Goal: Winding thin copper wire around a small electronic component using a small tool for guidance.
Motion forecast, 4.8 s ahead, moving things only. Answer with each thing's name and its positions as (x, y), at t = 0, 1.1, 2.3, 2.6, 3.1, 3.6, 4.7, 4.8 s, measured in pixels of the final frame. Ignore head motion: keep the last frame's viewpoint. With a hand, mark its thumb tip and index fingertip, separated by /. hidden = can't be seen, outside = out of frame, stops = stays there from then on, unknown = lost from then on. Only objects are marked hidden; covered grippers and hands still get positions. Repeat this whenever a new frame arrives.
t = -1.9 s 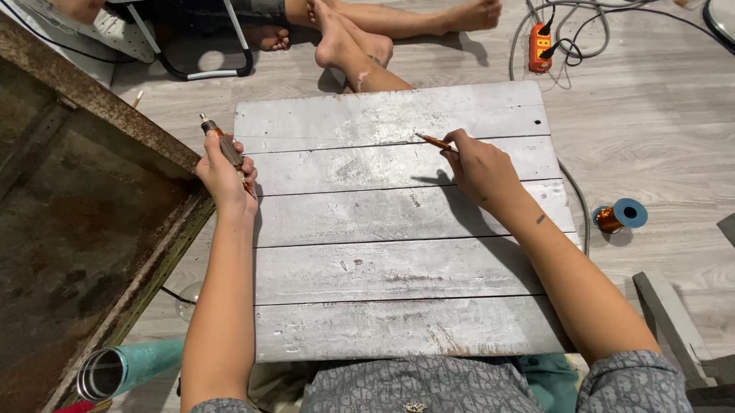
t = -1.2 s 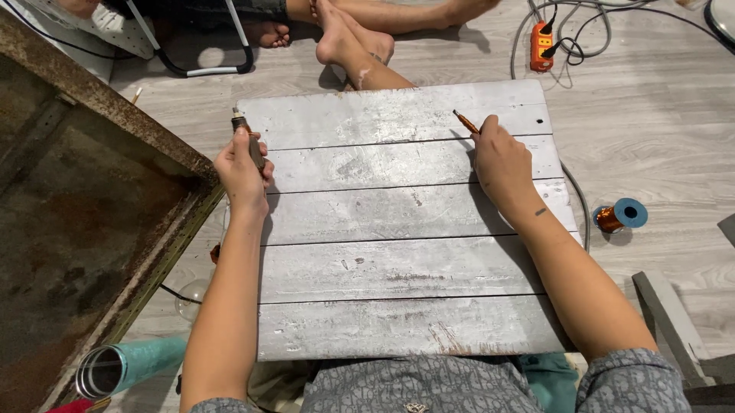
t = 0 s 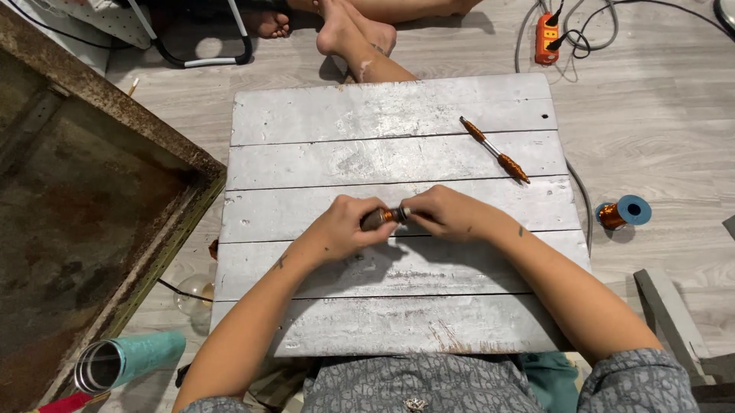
brown cylindrical tool with copper winding and metal tip: (374, 218) (365, 212) (360, 201) (362, 205) (372, 225) stops
left hand: (394, 221)/(386, 220) (382, 217)/(375, 209) (376, 210)/(367, 209) (380, 217)/(370, 215) (380, 242)/(374, 235) (384, 238)/(373, 228) stops
right hand: (409, 215)/(417, 222) (403, 214)/(400, 220) (393, 205)/(389, 207) (396, 205)/(394, 206) (395, 212)/(398, 211) (399, 214)/(402, 213) stops

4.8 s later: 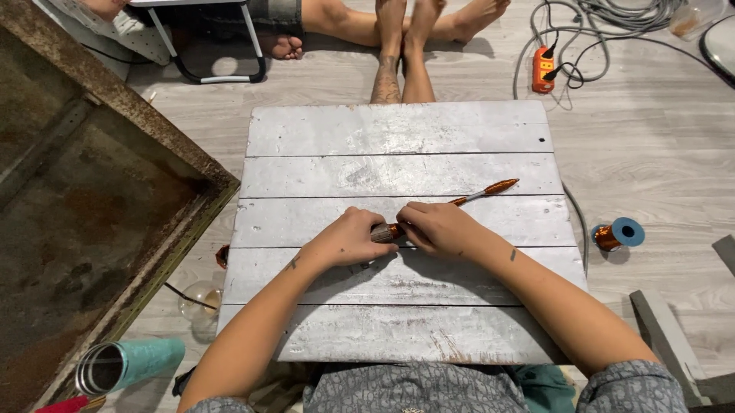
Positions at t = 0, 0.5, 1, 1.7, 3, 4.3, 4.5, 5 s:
brown cylindrical tool with copper winding and metal tip: (380, 233) (375, 222) (373, 217) (378, 243) (367, 217) (372, 219) (365, 210) (371, 238)
left hand: (391, 249)/(382, 239) (389, 237)/(378, 232) (393, 226)/(383, 226) (396, 261)/(399, 242) (383, 218)/(385, 208) (384, 224)/(377, 204) (380, 213)/(368, 200) (384, 254)/(384, 246)
right hand: (407, 229)/(406, 225) (400, 231)/(403, 229) (402, 222)/(395, 218) (421, 210)/(407, 209) (451, 167)/(437, 162) (390, 236)/(386, 237) (395, 244)/(393, 245) (410, 231)/(395, 227)

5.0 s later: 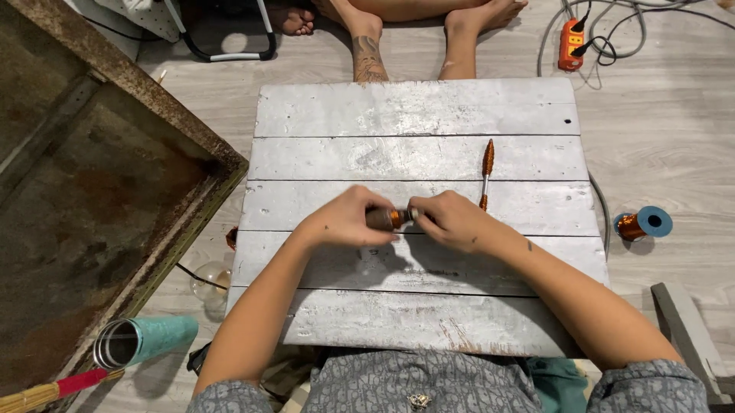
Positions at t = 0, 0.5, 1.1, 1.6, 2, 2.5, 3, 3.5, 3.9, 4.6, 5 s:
brown cylindrical tool with copper winding and metal tip: (380, 219) (376, 199) (385, 218) (382, 216) (389, 211) (380, 225) (378, 198) (386, 220) (380, 194) (357, 168) (312, 142)
pen-shaped rod wrapped in copper wire: (486, 185) (486, 185) (486, 185) (486, 185) (486, 185) (486, 185) (486, 185) (486, 185) (486, 185) (456, 172) (473, 157)
left hand: (394, 236)/(394, 228) (392, 212)/(380, 214) (397, 233)/(383, 236) (403, 231)/(398, 223) (403, 226)/(391, 223) (397, 250)/(390, 242) (393, 216)/(385, 212) (397, 239)/(380, 239) (401, 204)/(383, 213) (377, 165)/(369, 188) (314, 126)/(325, 144)
right hand: (422, 211)/(406, 208) (416, 220)/(406, 218) (419, 208)/(419, 215) (418, 214)/(415, 210) (424, 212)/(426, 219) (421, 214)/(413, 215) (415, 213)/(415, 222) (415, 208)/(414, 212) (413, 211)/(414, 214) (428, 181)/(420, 169) (448, 159)/(446, 143)

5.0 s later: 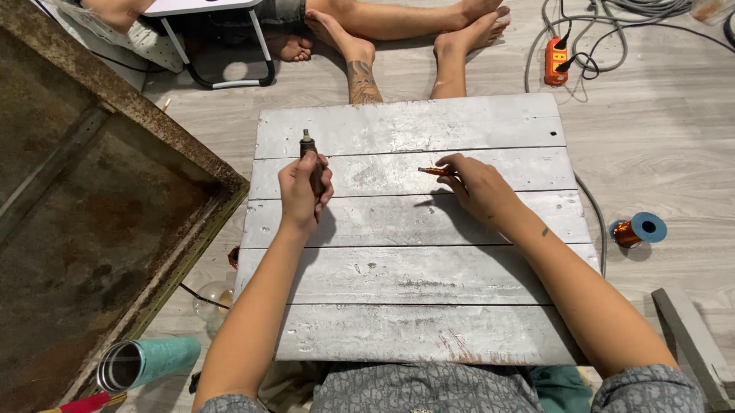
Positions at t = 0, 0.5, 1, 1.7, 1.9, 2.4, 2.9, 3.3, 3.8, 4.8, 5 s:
brown cylindrical tool with copper winding and metal tip: (311, 164) (283, 160) (294, 162) (279, 159) (286, 161) (310, 170) (374, 218) (401, 259) (385, 219) (379, 216) (381, 224)
pen-shaped rod wrapped in copper wire: (459, 174) (475, 170) (477, 170) (481, 167) (483, 167) (485, 174) (481, 181) stops
left hand: (312, 150)/(323, 166) (271, 139)/(290, 151) (284, 143)/(301, 156) (266, 138)/(284, 149) (275, 139)/(293, 151) (311, 151)/(322, 166) (397, 222)/(386, 223) (419, 270)/(401, 264) (405, 224)/(387, 236) (399, 222)/(380, 237) (406, 226)/(388, 246)
right hand: (440, 177)/(437, 162) (456, 167)/(459, 163) (460, 166)/(458, 159) (464, 162)/(460, 160) (467, 158)/(464, 156) (474, 165)/(474, 158) (406, 216)/(408, 221) (427, 227)/(411, 229) (428, 215)/(418, 218) (413, 227)/(416, 234) (415, 228)/(418, 237)

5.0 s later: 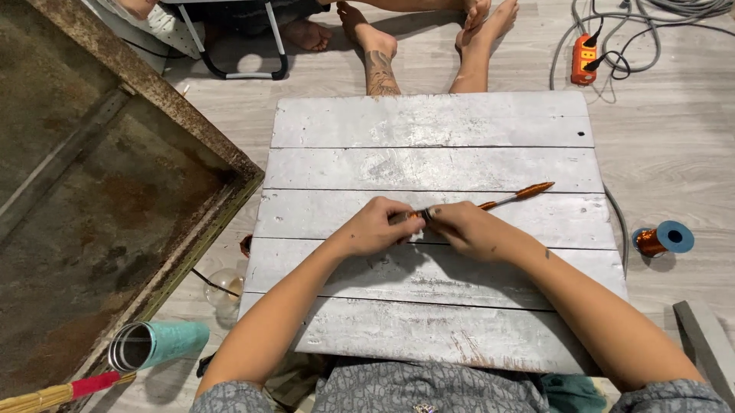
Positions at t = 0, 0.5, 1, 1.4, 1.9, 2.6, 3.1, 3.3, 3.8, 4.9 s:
brown cylindrical tool with copper winding and metal tip: (400, 219) (399, 226) (400, 208) (404, 231) (413, 232) (394, 199) (390, 197) (394, 198) (370, 173) (339, 156)
pen-shaped rod wrapped in copper wire: (509, 200) (509, 200) (509, 200) (509, 200) (471, 215) (466, 220) (464, 218) (466, 206) (471, 203) (483, 177)
left hand: (426, 222)/(406, 242) (422, 228)/(397, 252) (420, 207)/(405, 232) (430, 242)/(412, 256) (432, 245)/(406, 250) (410, 210)/(407, 200) (410, 199)/(400, 203) (411, 205)/(402, 189) (378, 165)/(380, 172) (342, 142)/(348, 155)
right hand: (435, 225)/(437, 234) (428, 222)/(435, 227) (427, 218)/(421, 215) (440, 224)/(432, 218) (438, 215)/(438, 219) (437, 231)/(437, 222) (450, 229)/(445, 219) (445, 210)/(446, 202) (443, 200)/(435, 194) (469, 175)/(467, 170)

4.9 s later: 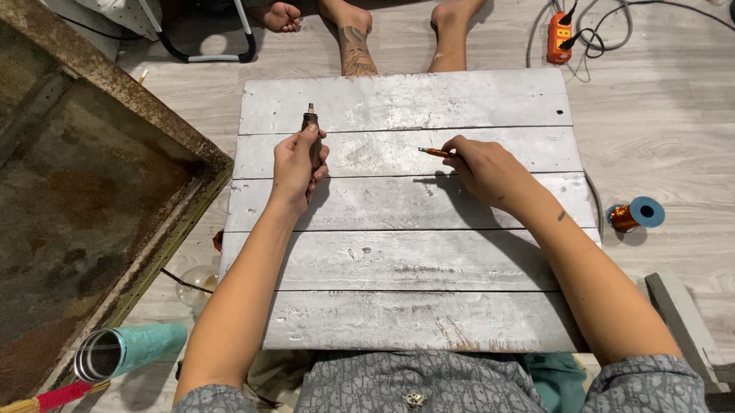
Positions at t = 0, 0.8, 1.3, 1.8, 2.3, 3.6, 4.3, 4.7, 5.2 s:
brown cylindrical tool with copper winding and metal tip: (311, 140) (325, 147) (334, 152) (327, 150) (275, 134) (310, 148) (370, 208) (380, 229) (366, 195)
pen-shaped rod wrapped in copper wire: (463, 159) (476, 143) (479, 141) (483, 139) (464, 160) hidden (498, 157) stops
left hand: (314, 125)/(322, 138) (327, 133)/(336, 145) (338, 138)/(345, 152) (329, 133)/(338, 150) (272, 116)/(282, 128) (331, 141)/(325, 148) (392, 220)/(378, 212) (389, 247)/(380, 241) (381, 213)/(377, 192)
right hand: (449, 157)/(447, 153) (466, 138)/(470, 140) (473, 137)/(475, 138) (475, 129)/(479, 130) (453, 160)/(454, 157) (452, 151)/(450, 121) (399, 203)/(405, 211) (403, 194)/(405, 199) (395, 206)/(397, 211)

